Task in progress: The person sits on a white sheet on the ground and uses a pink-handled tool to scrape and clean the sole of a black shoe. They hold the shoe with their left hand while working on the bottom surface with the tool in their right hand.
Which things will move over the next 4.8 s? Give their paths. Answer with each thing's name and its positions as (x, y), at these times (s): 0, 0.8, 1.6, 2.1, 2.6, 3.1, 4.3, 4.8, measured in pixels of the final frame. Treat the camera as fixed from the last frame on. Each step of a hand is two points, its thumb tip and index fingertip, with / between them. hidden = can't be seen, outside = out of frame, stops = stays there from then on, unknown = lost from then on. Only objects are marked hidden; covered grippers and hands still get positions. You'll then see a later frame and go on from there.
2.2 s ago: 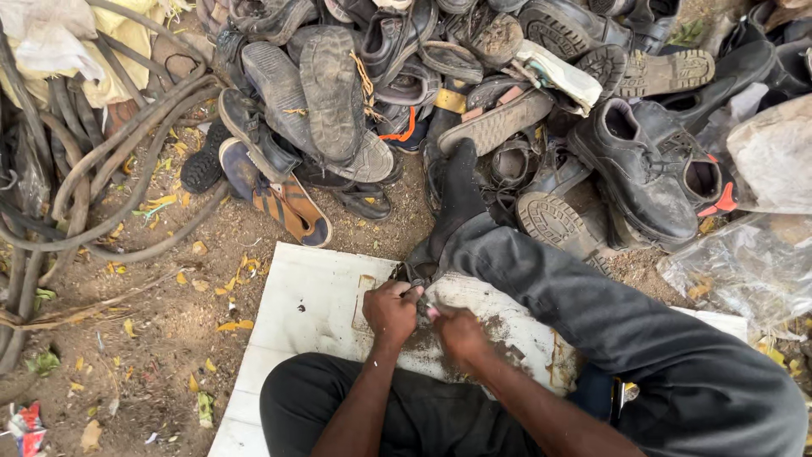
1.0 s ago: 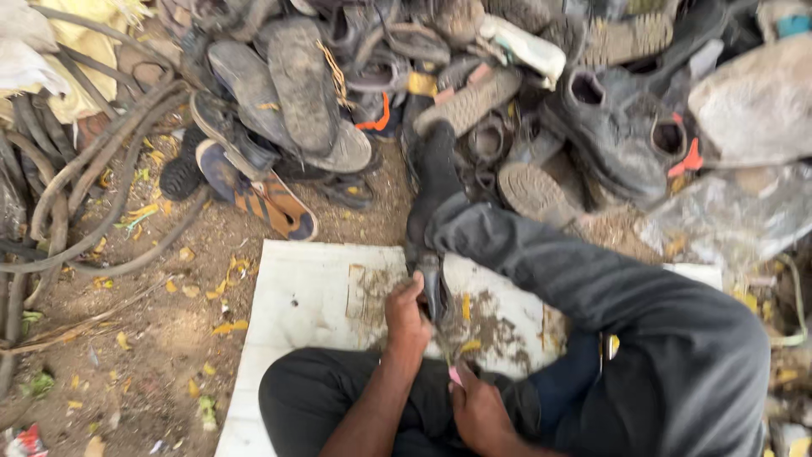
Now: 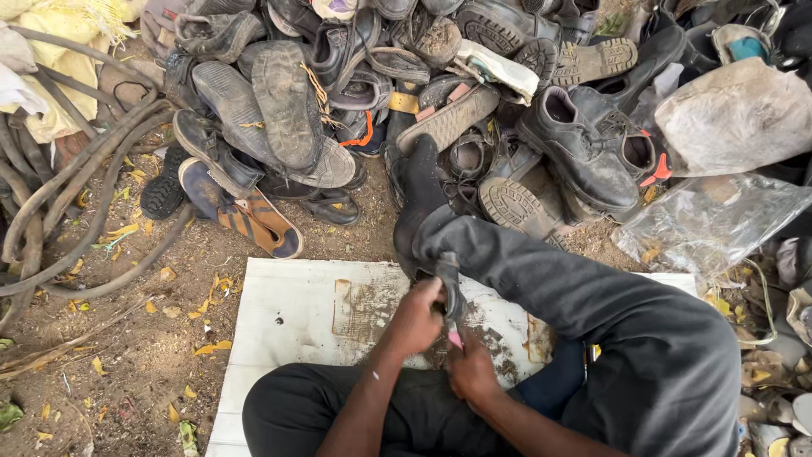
pink-handled knife: (454, 334) (454, 288) (438, 307) (422, 288) (418, 305) (428, 334) (426, 302) (425, 343)
worn black shoe: (447, 289) (368, 287) (363, 287) (368, 315) (367, 317) (368, 305) (397, 272) (393, 279)
left hand: (438, 306)/(443, 283) (433, 274)/(418, 264) (422, 266)/(410, 263) (394, 256)/(385, 260) (392, 270)/(383, 278) (380, 275)/(381, 279) (409, 296)/(399, 296) (408, 299)/(404, 301)
right hand: (449, 344)/(447, 332) (461, 296)/(455, 291) (445, 312)/(438, 297) (429, 297)/(421, 284) (429, 323)/(426, 319) (429, 333)/(426, 324) (435, 314)/(429, 299) (430, 361)/(429, 346)

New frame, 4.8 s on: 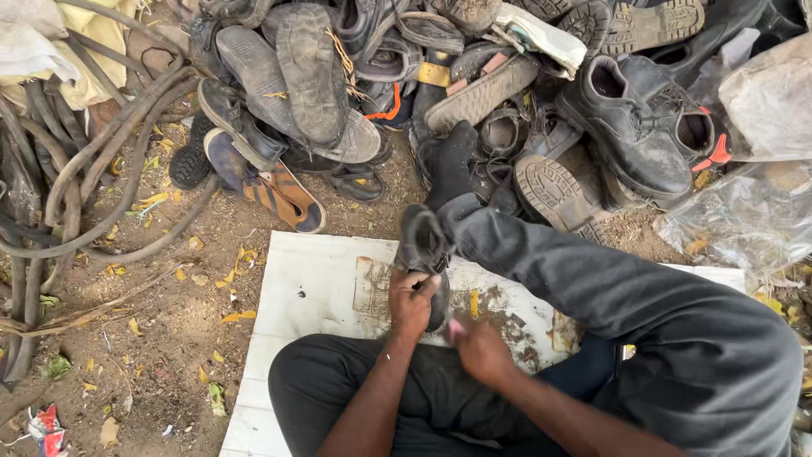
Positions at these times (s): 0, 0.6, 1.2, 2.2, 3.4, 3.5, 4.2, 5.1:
pink-handled knife: (453, 326) (462, 351) hidden hidden (457, 317) (465, 318) (595, 214) (492, 248)
worn black shoe: (424, 260) (423, 271) (387, 291) (396, 314) (589, 169) hidden hidden hidden
detached brown shoe sole: hidden hidden hidden (442, 290) (442, 290) (442, 290) (315, 277) hidden
black lace-up shoe with tan tread: (554, 196) (554, 196) (554, 196) (554, 196) (554, 196) (554, 196) (554, 196) (457, 254)
left hand: (438, 281)/(434, 283) (436, 282)/(438, 269) (416, 305)/(414, 311) (419, 332)/(415, 339) (575, 264)/(548, 217) (757, 332)/(748, 235) (336, 292)/(343, 292) (457, 318)/(427, 291)
right hand: (457, 345)/(457, 329) (457, 364)/(462, 347) (449, 300)/(447, 290) (478, 353)/(462, 334) (469, 327)/(472, 325) (475, 327)/(470, 314) (555, 232)/(569, 231) (483, 231)/(483, 221)

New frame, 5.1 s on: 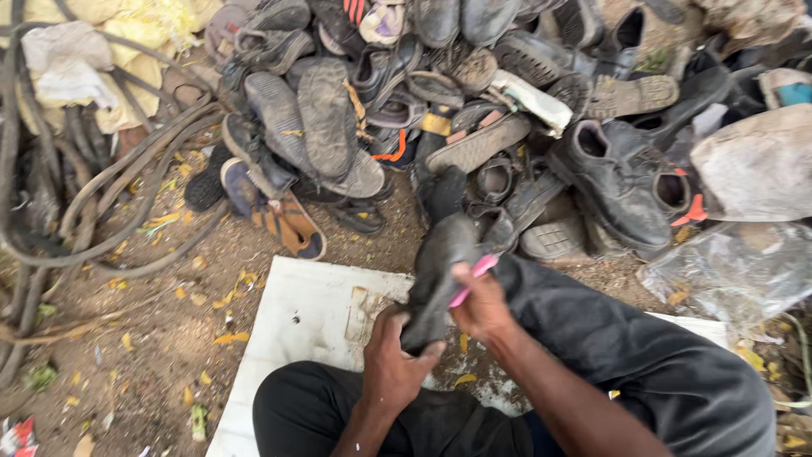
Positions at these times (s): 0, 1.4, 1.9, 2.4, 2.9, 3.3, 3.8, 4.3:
pink-handled knife: (472, 279) (418, 317) (413, 322) (412, 325) (447, 362) (452, 383) (461, 352) (458, 360)
black lace-up shoe with tan tread: (438, 282) (384, 281) (385, 282) (392, 282) (414, 303) (414, 298) (433, 303) (440, 302)
left hand: (433, 344)/(406, 316) (391, 317)/(389, 309) (392, 316)/(389, 310) (396, 319)/(388, 311) (430, 323)/(427, 319) (443, 323)/(442, 320) (454, 320)/(461, 315) (457, 335)/(461, 323)
right hand: (463, 262)/(465, 253) (437, 337)/(434, 320) (432, 349)/(429, 324) (421, 342)/(426, 346) (447, 366)/(452, 354) (455, 380)/(457, 374) (460, 366)/(467, 373) (461, 368)/(465, 356)

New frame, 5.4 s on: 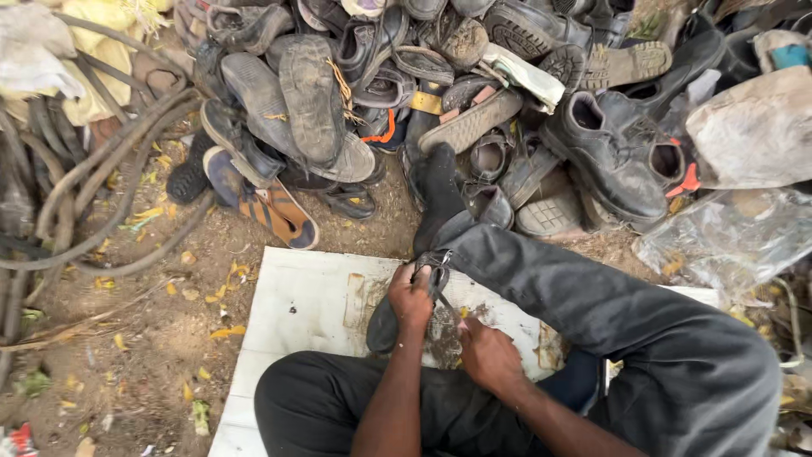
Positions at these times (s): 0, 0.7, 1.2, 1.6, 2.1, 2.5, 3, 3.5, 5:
pink-handled knife: (454, 314) (440, 333) (458, 303) (454, 323) (446, 334) (446, 349) (441, 349) (470, 401) hidden
black lace-up shoe with tan tread: (403, 302) (399, 293) (412, 283) (411, 298) (413, 300) (415, 299) (422, 299) (423, 298) (438, 306)
left hand: (428, 266)/(424, 265) (403, 264)/(407, 270) (435, 285)/(416, 273) (424, 286)/(421, 284) (419, 286)/(417, 286) (419, 287)/(420, 283) (419, 285)/(423, 281) (427, 282)/(387, 265) (467, 331)/(464, 324)
right hand: (460, 315)/(462, 314) (440, 346)/(446, 340) (454, 310)/(454, 303) (454, 326)/(456, 321) (448, 346)/(454, 352) (449, 363)/(452, 360) (446, 369)/(451, 375) (481, 414)/(482, 407) (459, 370)/(458, 368)

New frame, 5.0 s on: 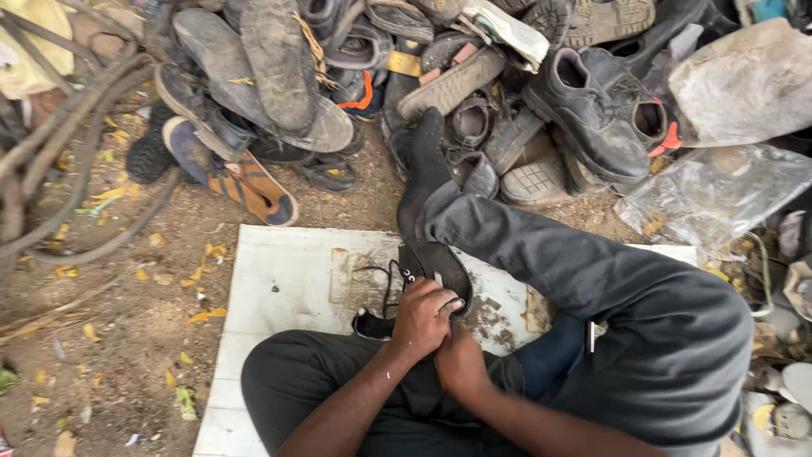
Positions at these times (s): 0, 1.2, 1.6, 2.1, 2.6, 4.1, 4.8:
pink-handled knife: hidden hidden hidden (432, 305) (431, 315) hidden (444, 288)
black lace-up shoe with tan tread: (425, 282) (414, 306) (416, 307) (416, 305) (416, 325) (370, 418) (420, 287)
left hand: (454, 305)/(452, 298) (398, 265)/(390, 276) (397, 267)/(389, 278) (388, 273)/(380, 276) (419, 324)/(398, 306) (430, 413)/(417, 406) (418, 276)/(390, 260)
right hand: (447, 345)/(446, 342) (436, 292)/(430, 276) (438, 310)/(426, 280) (442, 326)/(436, 306) (453, 332)/(445, 315) (514, 345)/(494, 322) (459, 303)/(462, 295)

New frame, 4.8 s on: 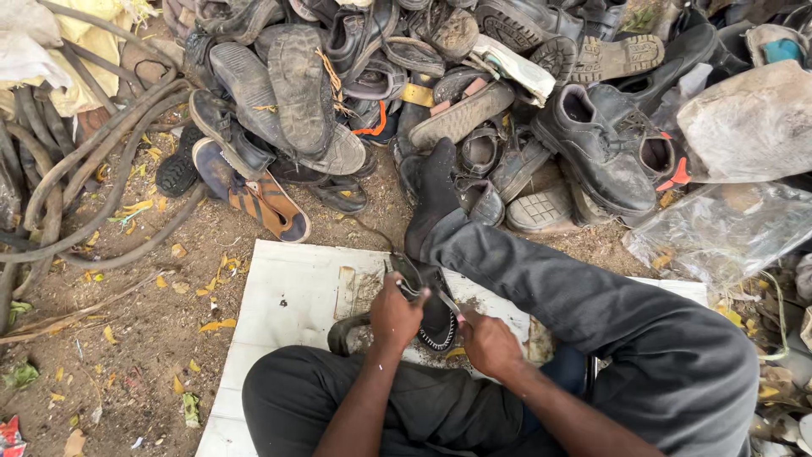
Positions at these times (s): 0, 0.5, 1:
black lace-up shoe with tan tread: (429, 305) (325, 259) hidden
left hand: (428, 294)/(401, 277) (375, 288)/(355, 273) (500, 276)/(484, 261)
right hand: (467, 324)/(470, 315) (469, 341)/(471, 335) (477, 323)/(472, 306)

